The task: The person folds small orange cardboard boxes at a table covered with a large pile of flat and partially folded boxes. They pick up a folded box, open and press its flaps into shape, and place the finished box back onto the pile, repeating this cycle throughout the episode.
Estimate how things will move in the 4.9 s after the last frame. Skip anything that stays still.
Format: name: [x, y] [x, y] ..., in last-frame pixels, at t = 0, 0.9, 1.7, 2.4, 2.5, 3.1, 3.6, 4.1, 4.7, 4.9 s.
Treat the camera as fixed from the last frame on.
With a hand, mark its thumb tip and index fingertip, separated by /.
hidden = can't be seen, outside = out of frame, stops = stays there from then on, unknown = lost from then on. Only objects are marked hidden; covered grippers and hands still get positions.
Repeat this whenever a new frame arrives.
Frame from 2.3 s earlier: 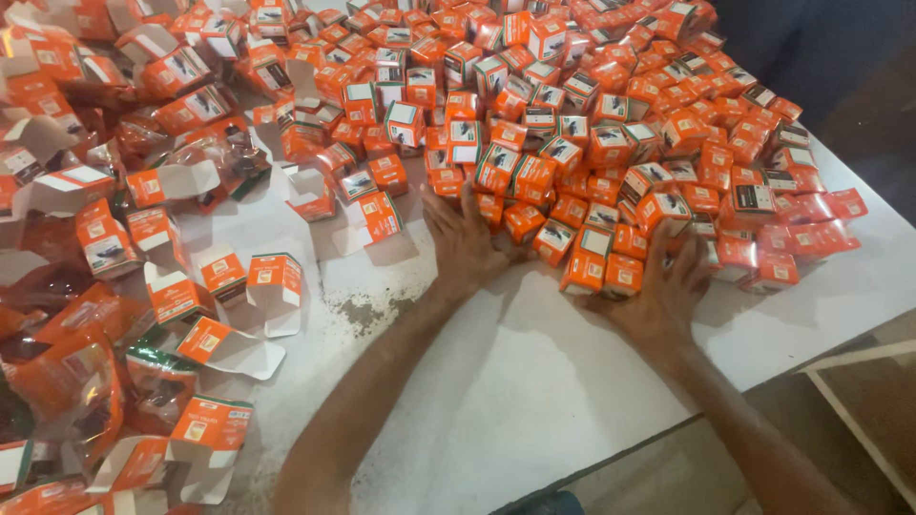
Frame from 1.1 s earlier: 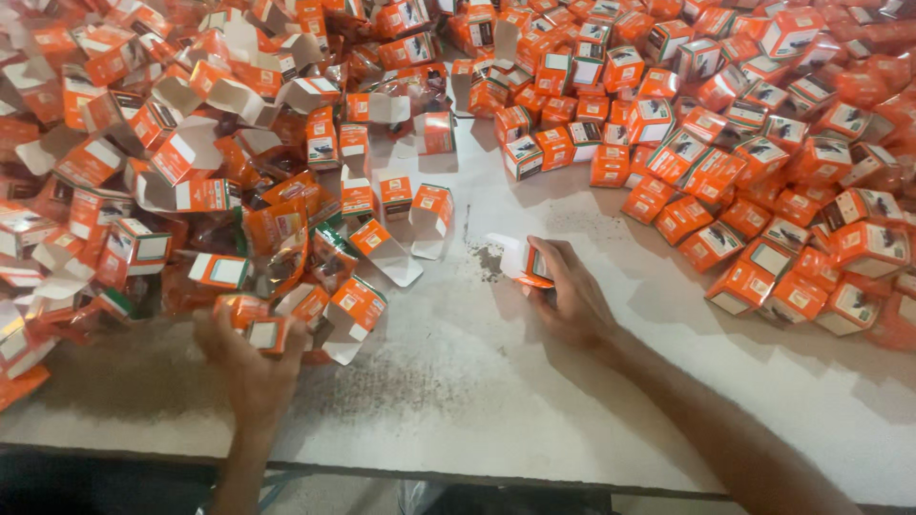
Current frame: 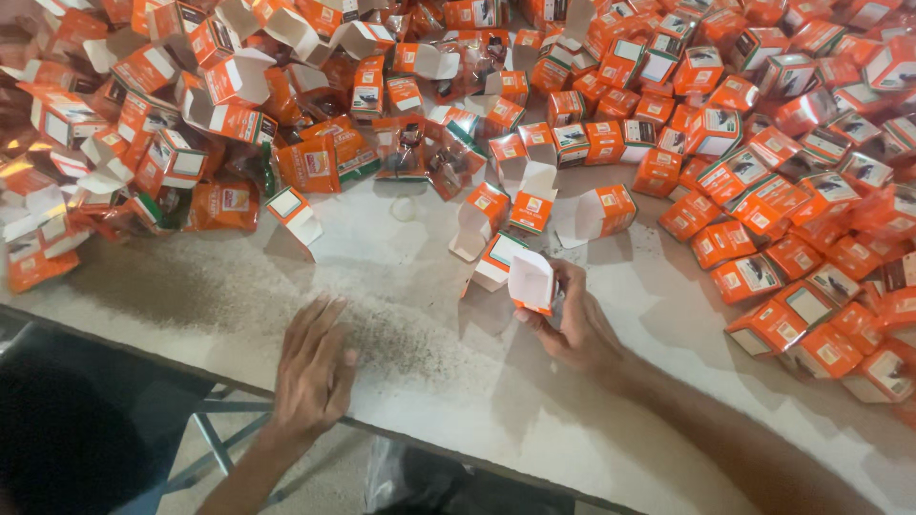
small orange cardboard box: [532, 283] [564, 252] [537, 274] [540, 314] [536, 313] [524, 308] [523, 308] [536, 316] [602, 274] [686, 255]
small orange cardboard box: [481, 217] [481, 217] [481, 217] [481, 217] [481, 217] [481, 217] [481, 217] [481, 217] [481, 217] [522, 224]
orange plastic packet: [308, 164] [343, 145] [435, 254] [536, 327] [535, 322] hidden hidden hidden hidden hidden
left hand: [350, 350]/[348, 325] [352, 193]/[346, 131] [441, 267]/[440, 226] [526, 334]/[537, 309] [524, 318]/[536, 304] [526, 294]/[529, 281] [522, 297]/[530, 282] [521, 324]/[526, 307] [517, 279]/[508, 235] [512, 250]/[520, 216]
right hand: [521, 311]/[550, 261] [551, 276]/[583, 240] [532, 299]/[556, 264] [525, 341]/[536, 303] [525, 337]/[535, 300] [530, 338]/[537, 292] [527, 336]/[535, 309] [532, 335]/[563, 297] [555, 304]/[603, 257] [540, 307]/[605, 251]

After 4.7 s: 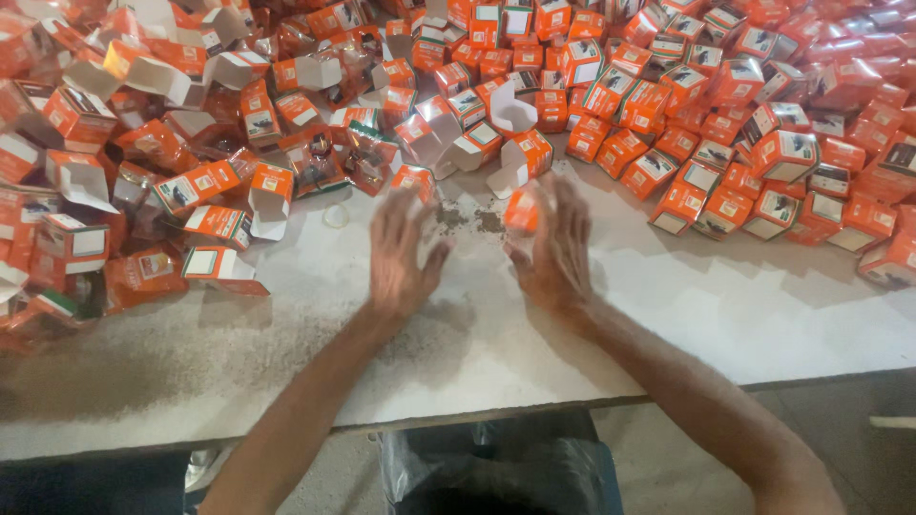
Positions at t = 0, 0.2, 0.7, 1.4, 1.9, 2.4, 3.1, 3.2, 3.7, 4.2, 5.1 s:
small orange cardboard box: [524, 209] [588, 163] stops
small orange cardboard box: [412, 185] [442, 193] [476, 250] [491, 261] [480, 259] [471, 255] [475, 263] [477, 260] [488, 262] [571, 177] [568, 186]
small orange cardboard box: [418, 139] [418, 139] [418, 139] [418, 139] [418, 139] [418, 139] [418, 139] [418, 139] [418, 139] [416, 135] [479, 256]
orange plastic packet: [371, 159] [371, 159] [368, 155] [481, 266] [476, 265] hidden hidden hidden hidden hidden hidden
orange plastic packet: [315, 162] [315, 162] [315, 162] [315, 162] [315, 162] [315, 162] [315, 162] [315, 162] [315, 162] [315, 162] [366, 194]
left hand: [456, 246]/[433, 208] [443, 225]/[439, 191] [396, 181]/[382, 150] [470, 285]/[481, 257] [469, 257]/[464, 241] [464, 248]/[458, 241] [465, 256]/[472, 236] [471, 272]/[474, 246] [468, 282]/[474, 268] [450, 190]/[447, 148] [384, 202]/[366, 178]
right hand: [497, 257]/[521, 197] [485, 264]/[521, 192] [483, 274]/[486, 228] [483, 285]/[485, 251] [476, 291]/[484, 251] [480, 286]/[477, 244] [478, 286]/[486, 255] [482, 283]/[497, 246] [485, 284]/[501, 241] [515, 243]/[544, 176] [489, 283]/[481, 235]

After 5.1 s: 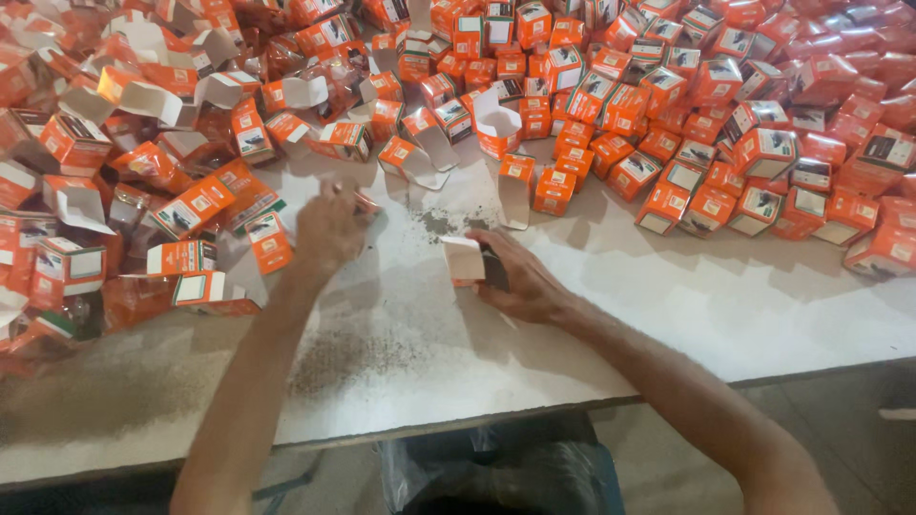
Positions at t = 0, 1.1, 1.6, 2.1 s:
orange plastic packet: [358, 205] [455, 263] hidden hidden
left hand: [375, 212]/[358, 189] [463, 258]/[441, 229] [462, 267]/[463, 241] [456, 260]/[461, 242]
right hand: [481, 289]/[472, 241] [480, 291]/[469, 242] [478, 289]/[467, 248] [475, 289]/[471, 262]

